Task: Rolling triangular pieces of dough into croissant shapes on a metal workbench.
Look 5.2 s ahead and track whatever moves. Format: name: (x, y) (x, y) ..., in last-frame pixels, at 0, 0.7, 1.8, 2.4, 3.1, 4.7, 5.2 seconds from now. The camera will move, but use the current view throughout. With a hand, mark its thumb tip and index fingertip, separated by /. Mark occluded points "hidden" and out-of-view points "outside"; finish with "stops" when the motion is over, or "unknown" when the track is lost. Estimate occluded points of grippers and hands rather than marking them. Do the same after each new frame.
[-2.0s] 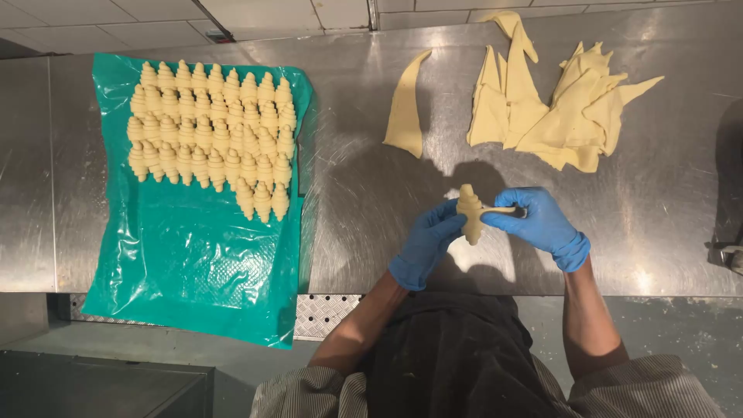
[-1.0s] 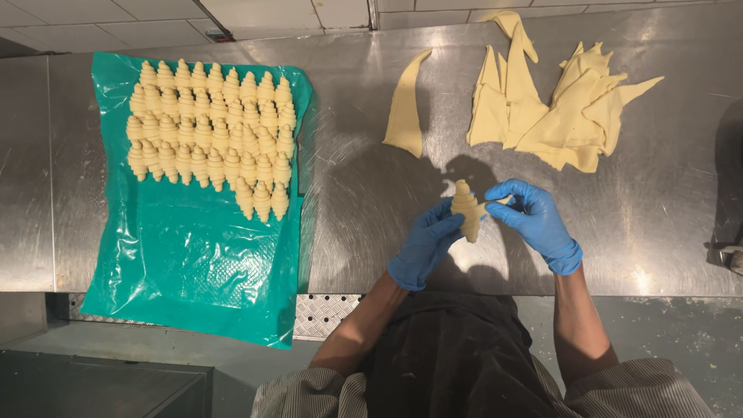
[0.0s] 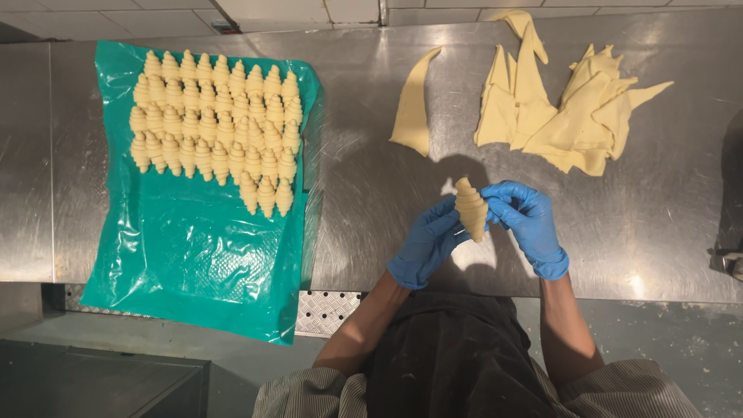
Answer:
rolled croissant dough: (471, 209) (248, 208) (235, 184) stops
croissant dough piece: (616, 114) (616, 114) (616, 114) (616, 114) (628, 114) (486, 237) (456, 226)
left hand: (454, 213)/(468, 198) (245, 218)/(236, 206) (241, 201)/(211, 192) (394, 227)/(385, 204) (399, 225)/(396, 209) (472, 242)/(484, 229) (443, 253)/(444, 251)
right hand: (491, 203)/(486, 194) (434, 201)/(431, 186) (542, 178)/(551, 173) (531, 153)/(569, 151) (606, 158)/(630, 134) (499, 214)/(480, 219) (454, 200)/(443, 198)

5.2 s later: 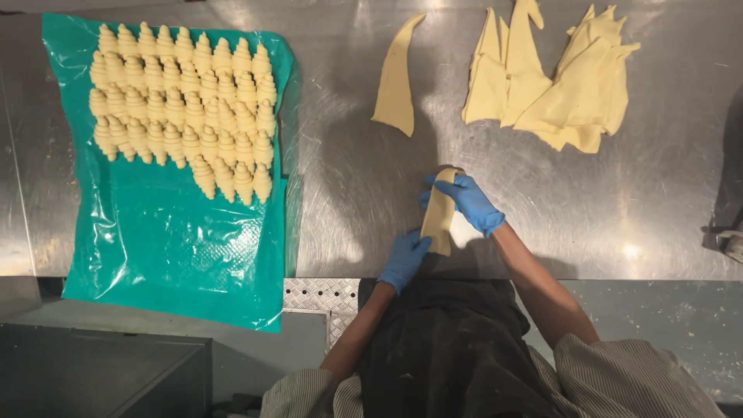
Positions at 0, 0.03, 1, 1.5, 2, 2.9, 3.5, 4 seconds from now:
croissant dough piece: (440, 212) (439, 210) (428, 198) (431, 170) (434, 156) (432, 167) (435, 178) (436, 175)
left hand: (430, 237)/(432, 236) (427, 237)/(428, 234) (447, 269)/(441, 227) (454, 270)/(445, 225) (459, 265)/(448, 221) (433, 257)/(410, 211) (432, 281)/(427, 240) (435, 265)/(431, 222)
right hand: (440, 183)/(429, 180) (438, 181)/(427, 178) (426, 167)/(418, 164) (433, 113)/(422, 117) (442, 55)/(430, 65) (437, 251)/(454, 219) (433, 276)/(440, 248) (428, 253)/(437, 224)

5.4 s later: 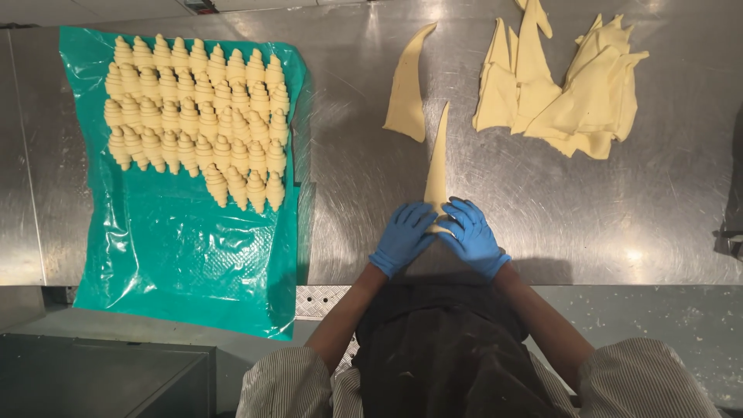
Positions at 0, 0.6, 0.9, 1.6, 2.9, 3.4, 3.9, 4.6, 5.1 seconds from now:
croissant dough piece: (438, 204) (438, 197) (443, 188) (471, 202) (484, 206) (481, 204) stops
left hand: (431, 234)/(434, 216) (436, 222)/(439, 191) (440, 203)/(441, 172) (461, 210)/(467, 191) (469, 210)/(480, 193) (471, 210)/(479, 191) (470, 211)/(478, 187) (466, 207)/(477, 187) (459, 206)/(476, 184)
right hand: (440, 234)/(439, 220) (441, 221)/(443, 204) (451, 203)/(471, 163) (483, 213)/(475, 171) (501, 210)/(494, 175) (499, 208)/(492, 169) (499, 202)/(494, 164) (499, 198)/(495, 164) (494, 193)/(490, 162)

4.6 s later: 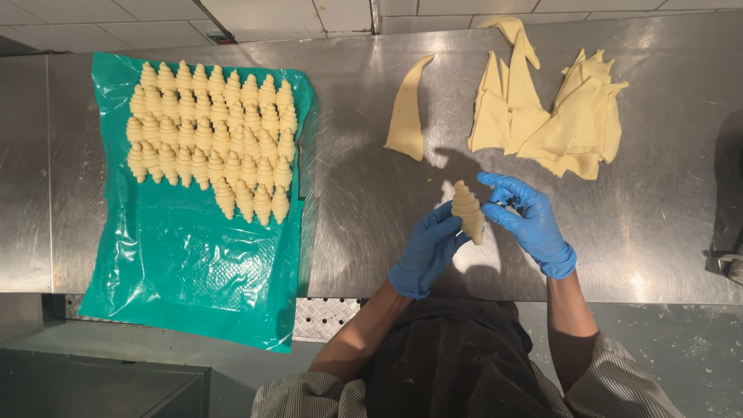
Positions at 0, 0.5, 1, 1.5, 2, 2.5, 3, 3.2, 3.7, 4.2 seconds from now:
croissant dough piece: (468, 211) (466, 212) (339, 224) (201, 198) (213, 198) (215, 197) (207, 198) stops
croissant dough piece: (561, 129) (561, 129) (561, 129) (561, 129) (561, 129) (561, 129) (561, 129) (561, 129) (561, 141) (550, 161)
left hand: (456, 219)/(467, 201) (449, 217)/(465, 197) (327, 236)/(331, 222) (205, 205)/(184, 194) (218, 207)/(198, 195) (223, 205)/(203, 187) (242, 218)/(200, 221) (291, 225)/(257, 214) (362, 230)/(351, 214) (478, 224)/(509, 226)
right hand: (486, 210)/(483, 179) (482, 206)/(478, 177) (401, 216)/(397, 180) (387, 213)/(384, 183) (391, 211)/(388, 183) (497, 202)/(500, 194) (536, 164)/(556, 166) (539, 161)/(557, 168) (545, 161)/(556, 162) (565, 184)/(572, 164)

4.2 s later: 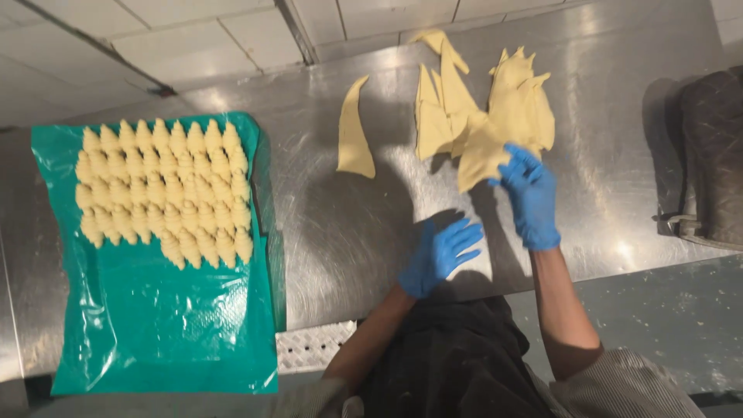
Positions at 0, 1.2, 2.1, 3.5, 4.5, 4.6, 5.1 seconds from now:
croissant dough piece: (485, 151) (405, 239) (398, 225) (396, 200) (393, 209) (391, 208) (398, 212)
left hand: (431, 224)/(462, 220) (411, 284)/(387, 265) (444, 286)/(420, 249) (447, 283)/(424, 246) (417, 282)/(381, 248) (418, 283)/(382, 250) (422, 307)/(400, 267)
right hand: (502, 171)/(506, 151) (400, 214)/(392, 212) (384, 192)/(376, 191) (369, 110)/(361, 119) (418, 270)/(423, 237) (416, 274)/(421, 241) (422, 299)/(421, 269)

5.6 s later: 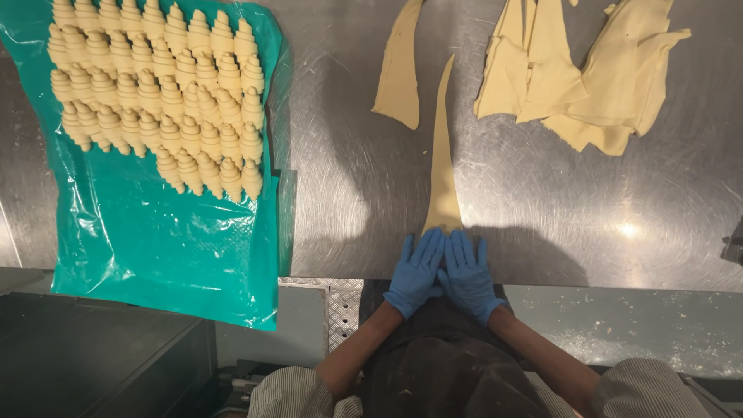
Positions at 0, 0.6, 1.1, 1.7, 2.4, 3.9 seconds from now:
croissant dough piece: (442, 189) (443, 187) (442, 184) (441, 202) (442, 201) (477, 228)
left hand: (443, 288)/(442, 237) (445, 267)/(439, 232) (449, 263)/(439, 224) (441, 239)/(437, 207) (444, 226)/(448, 196) (460, 232)/(474, 215)
right hand: (438, 270)/(449, 240) (443, 263)/(449, 235) (444, 260)/(448, 232) (449, 236)/(449, 223) (451, 227)/(455, 210) (498, 242)/(497, 193)

